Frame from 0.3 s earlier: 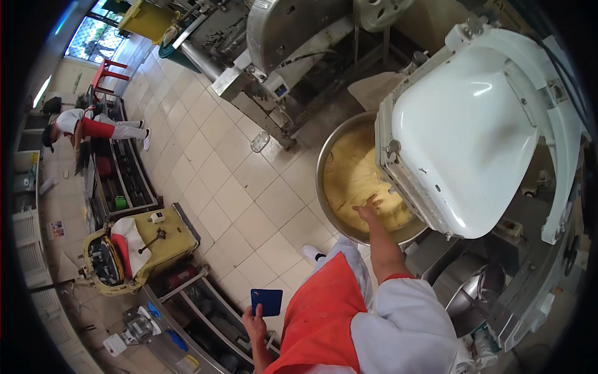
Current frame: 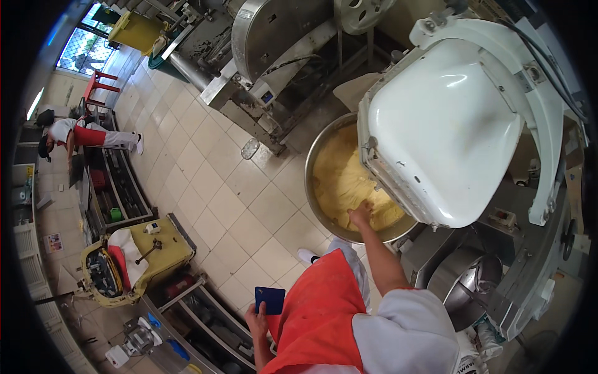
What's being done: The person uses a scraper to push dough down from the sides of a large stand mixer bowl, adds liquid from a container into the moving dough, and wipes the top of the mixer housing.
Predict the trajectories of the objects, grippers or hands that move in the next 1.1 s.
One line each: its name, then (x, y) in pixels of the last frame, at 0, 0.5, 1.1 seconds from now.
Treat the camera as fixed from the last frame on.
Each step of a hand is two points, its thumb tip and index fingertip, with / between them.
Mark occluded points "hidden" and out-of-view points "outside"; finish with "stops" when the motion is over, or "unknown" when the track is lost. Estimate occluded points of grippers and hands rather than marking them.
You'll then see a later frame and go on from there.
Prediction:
blue plastic dough scraper: (270, 301) (259, 296) (264, 300)
left hand: (262, 303)/(262, 306) (253, 300)/(252, 300) (259, 302)/(258, 303)
right hand: (345, 212)/(366, 197) (350, 202)/(365, 187) (370, 191)/(376, 189)

